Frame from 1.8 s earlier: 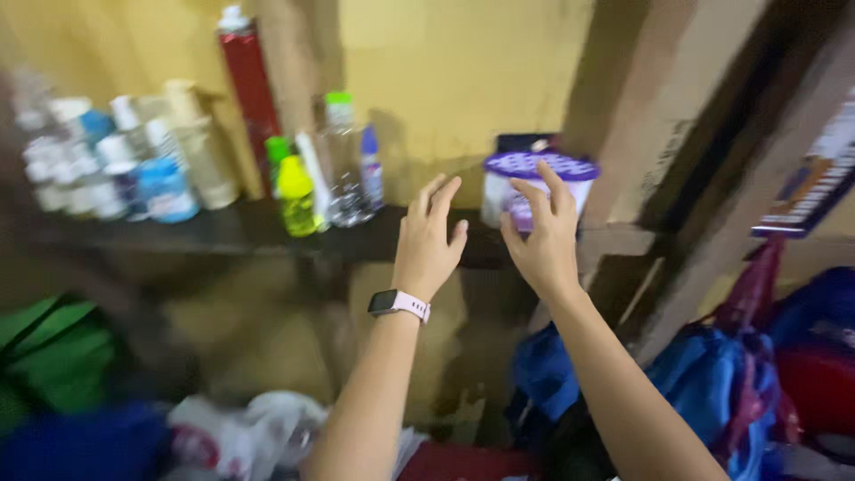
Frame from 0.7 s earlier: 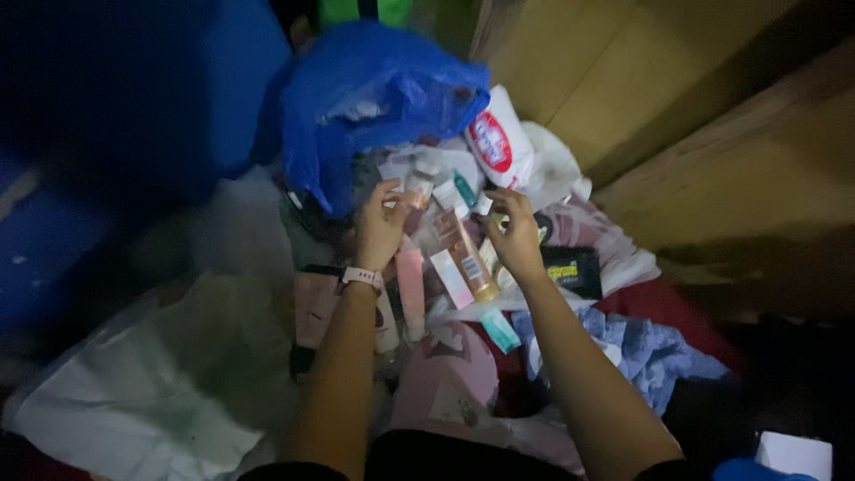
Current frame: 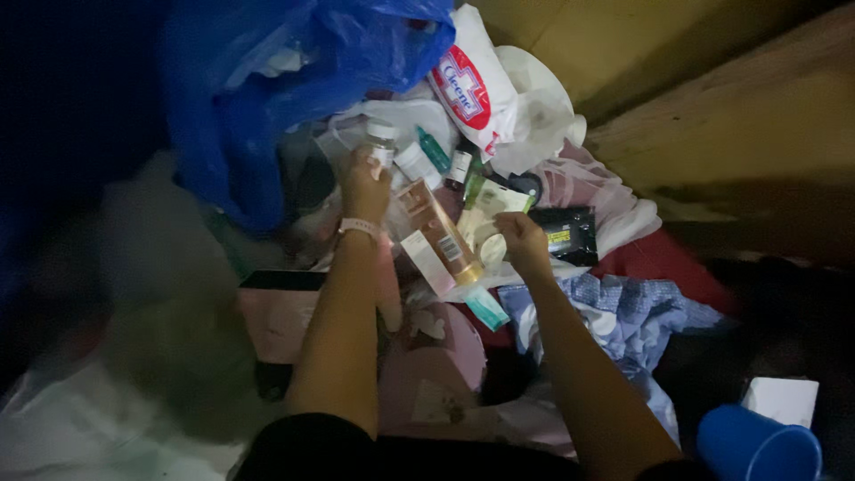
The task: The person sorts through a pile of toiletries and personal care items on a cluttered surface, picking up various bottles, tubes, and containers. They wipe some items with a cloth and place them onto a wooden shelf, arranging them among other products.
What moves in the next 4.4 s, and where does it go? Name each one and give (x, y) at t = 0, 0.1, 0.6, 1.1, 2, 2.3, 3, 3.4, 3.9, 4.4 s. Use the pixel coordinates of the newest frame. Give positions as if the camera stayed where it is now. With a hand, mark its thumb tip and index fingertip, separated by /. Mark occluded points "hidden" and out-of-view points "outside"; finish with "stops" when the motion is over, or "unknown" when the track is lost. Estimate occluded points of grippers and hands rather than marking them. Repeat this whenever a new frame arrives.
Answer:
Vaseline lotion tube: hidden hidden hidden hidden (377, 232) (383, 239) (450, 220) (456, 229) (499, 226) (510, 223)
slim pink tube with white cap: (387, 283) (387, 283) (392, 283) (415, 274) (455, 247) (452, 247) (420, 293) (424, 258) stops
small pale pink carton: (427, 263) (427, 263) (421, 246) (413, 232) stops
left hand: (385, 171)/(372, 148) (380, 167)/(366, 145) (382, 235)/(379, 220) (399, 222)/(389, 208) (367, 228)/(360, 220) (379, 254)/(362, 227) (446, 194)/(425, 157) (381, 228)/(388, 217) (447, 279)/(435, 249) (459, 276)/(444, 247)
right hand: (501, 223)/(498, 218) (498, 228)/(497, 224) (421, 280)/(414, 265) (405, 284)/(413, 244) (461, 250)/(459, 236) (455, 251)/(454, 239) (439, 260)/(440, 231) (496, 233)/(505, 201) (540, 200)/(538, 176) (512, 213)/(510, 192)

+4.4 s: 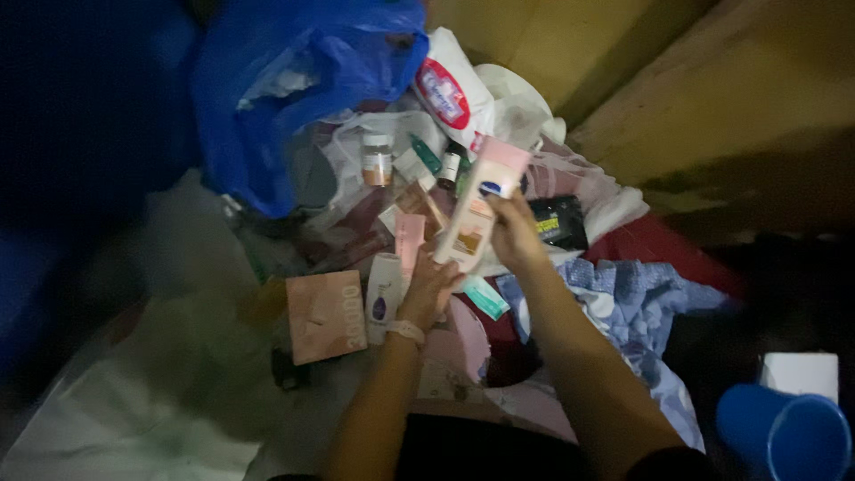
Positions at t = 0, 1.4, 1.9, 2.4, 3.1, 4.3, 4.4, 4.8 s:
Vaseline lotion tube: (482, 204) (385, 195) (357, 201) (349, 195) stops
green wet wipes pack: (484, 204) (484, 204) (477, 201) (481, 174) (480, 209) (467, 247) (454, 225) (466, 215)
clear tape roll: hidden (514, 222) (477, 249) (444, 273) stops
left hand: (454, 263)/(440, 241) (399, 236)/(405, 233) (367, 239)/(375, 229) (416, 224)/(380, 207) (452, 221)/(455, 205) (448, 213)/(436, 212) (435, 197)/(427, 205) (438, 185)/(441, 200)
right hand: (490, 200)/(488, 182) (520, 225)/(520, 221) (465, 226)/(465, 207) (486, 200)/(480, 183) (482, 231)/(485, 192) (461, 259)/(465, 253) (451, 270)/(457, 265) (472, 240)/(469, 229)

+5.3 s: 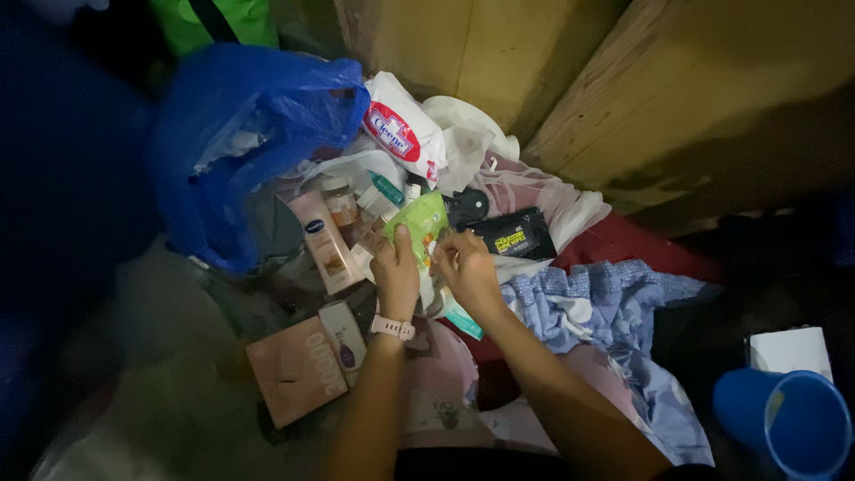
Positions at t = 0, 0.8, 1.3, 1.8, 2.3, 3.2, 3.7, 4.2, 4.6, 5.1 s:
green wet wipes pack: (418, 240) (407, 235) (431, 236) (421, 255) (449, 270) (435, 213) stops
white wet wipe: hidden hidden hidden (428, 251) (498, 213) (518, 219) (475, 231) (416, 253) (399, 252) (380, 237)
crumpled used white wipe: (462, 156) (462, 156) (462, 156) (462, 156) (462, 156) (437, 117) (255, 130) (217, 164) stops
left hand: (401, 227)/(403, 230) (401, 235)/(410, 230) (422, 252)/(419, 245) (401, 249)/(393, 261) (430, 258)/(425, 255) (423, 165)/(413, 140) (211, 129)/(198, 140) (403, 237)/(405, 224) (389, 236)/(388, 231) (361, 224)/(358, 223)
right hand: (438, 253)/(443, 250) (441, 263)/(441, 260) (433, 256)/(437, 252) (448, 248)/(444, 246) (530, 189)/(524, 187) (547, 194)/(539, 188) (500, 195)/(486, 197) (431, 201)/(417, 205) (407, 236)/(399, 232) (383, 217)/(384, 220)

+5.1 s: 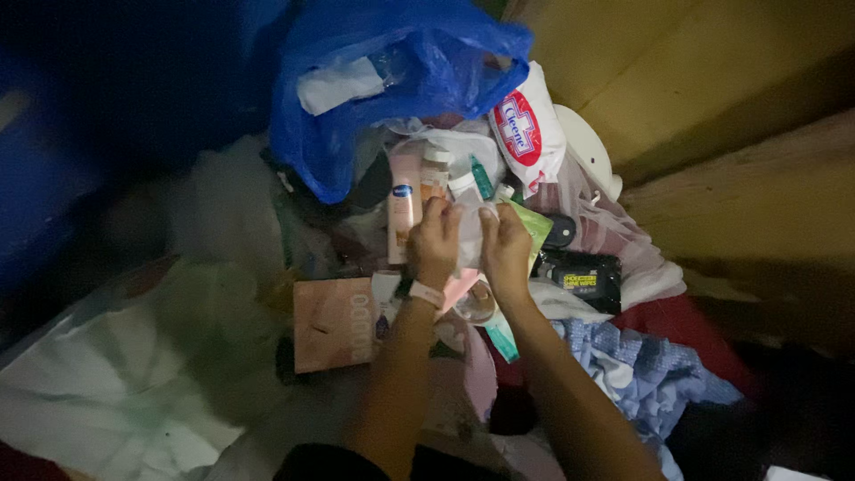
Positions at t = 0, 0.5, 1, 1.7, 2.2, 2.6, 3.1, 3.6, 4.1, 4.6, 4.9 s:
Vaseline lotion tube: (403, 204) (392, 213) (466, 228) (535, 241) (499, 210) (523, 207) (503, 191) (542, 216) (547, 220) (565, 200) (599, 192)
white wet wipe: (469, 232) (513, 219) (491, 246) (570, 242) (520, 274) (546, 234) (539, 253) (526, 292) (528, 276) (547, 261) (533, 255)
left hand: (452, 211)/(446, 208) (405, 236)/(387, 226) (475, 280)/(454, 237) (530, 270)/(527, 250) (470, 220)/(514, 234) (481, 228)/(521, 227) (473, 193)/(505, 181) (545, 190)/(536, 182) (559, 190)/(576, 182) (557, 132)/(579, 120) (585, 100)/(627, 98)
right hand: (487, 214)/(482, 217) (552, 208)/(533, 200) (488, 270)/(485, 253) (607, 205)/(548, 193) (565, 265)/(538, 244) (519, 276)/(548, 230) (513, 275)/(537, 232) (565, 239)/(531, 234) (543, 235)/(524, 225) (559, 246)/(528, 237) (565, 242)/(536, 233)

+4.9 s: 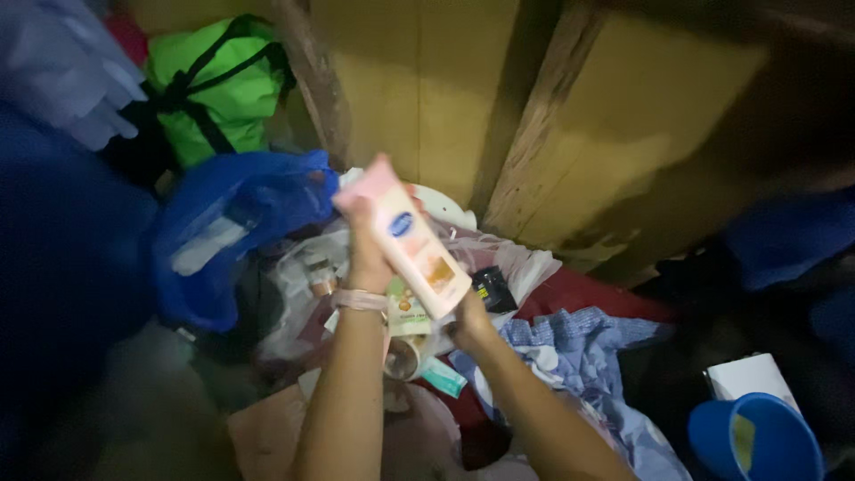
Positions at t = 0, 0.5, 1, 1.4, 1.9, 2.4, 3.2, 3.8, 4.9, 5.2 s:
Vaseline lotion tube: (405, 240) (345, 287) (372, 289) (460, 195) outside outside outside outside hidden hidden
white wet wipe: (439, 295) (440, 292) hidden hidden hidden hidden hidden hidden (401, 294) (401, 294)
left hand: (348, 195)/(398, 169) (295, 242)/(348, 238) (325, 239)/(372, 231) (444, 193)/(442, 175) outside outside outside outside (379, 247)/(376, 242) (378, 256)/(379, 252)
right hand: (454, 272)/(431, 275) (439, 288)/(434, 293) (405, 288)/(407, 274) (468, 224)/(468, 207) outside outside outside outside (451, 235)/(444, 228) (436, 276)/(436, 273)

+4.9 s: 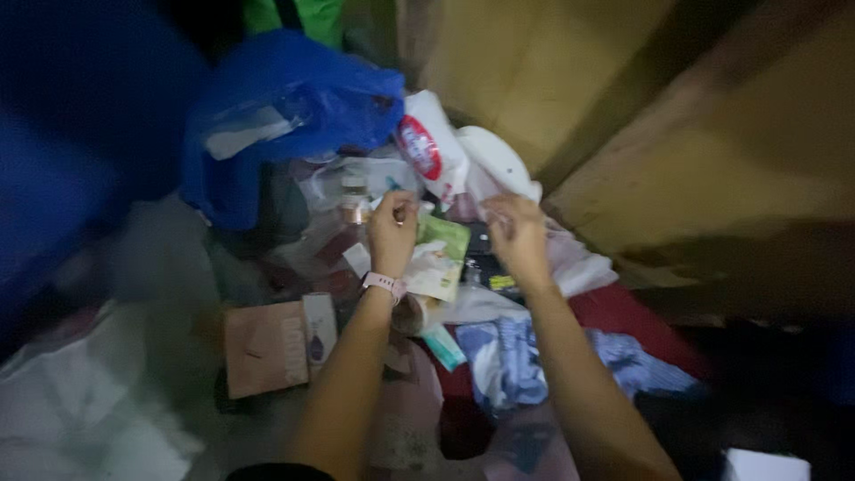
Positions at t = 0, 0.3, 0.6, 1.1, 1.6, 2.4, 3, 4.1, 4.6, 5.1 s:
white wet wipe: (425, 265) (425, 265) (425, 265) (424, 283) (438, 235) (431, 235) (466, 227) (452, 259) (429, 283) (437, 279)
small dark bottle with white label: hidden (418, 212) (426, 220) (411, 234) (403, 226) (453, 255) (431, 259) (449, 235) (417, 241) (428, 244)
left hand: (412, 206)/(410, 199) (404, 212)/(406, 208) (425, 228)/(412, 223) (414, 255)/(403, 243) (412, 253)/(389, 234) (437, 274)/(454, 275) (440, 280)/(417, 251) (389, 232)/(392, 217) (402, 206)/(417, 202) (415, 206)/(436, 207)
right hand: (495, 220)/(490, 210) (457, 252)/(458, 249) (444, 262)/(445, 255) (430, 292)/(430, 271) (469, 240)/(466, 243) (471, 240)/(458, 226) (470, 206)/(463, 212) (462, 251)/(448, 253) (431, 267)/(420, 259) (445, 244)/(419, 259)

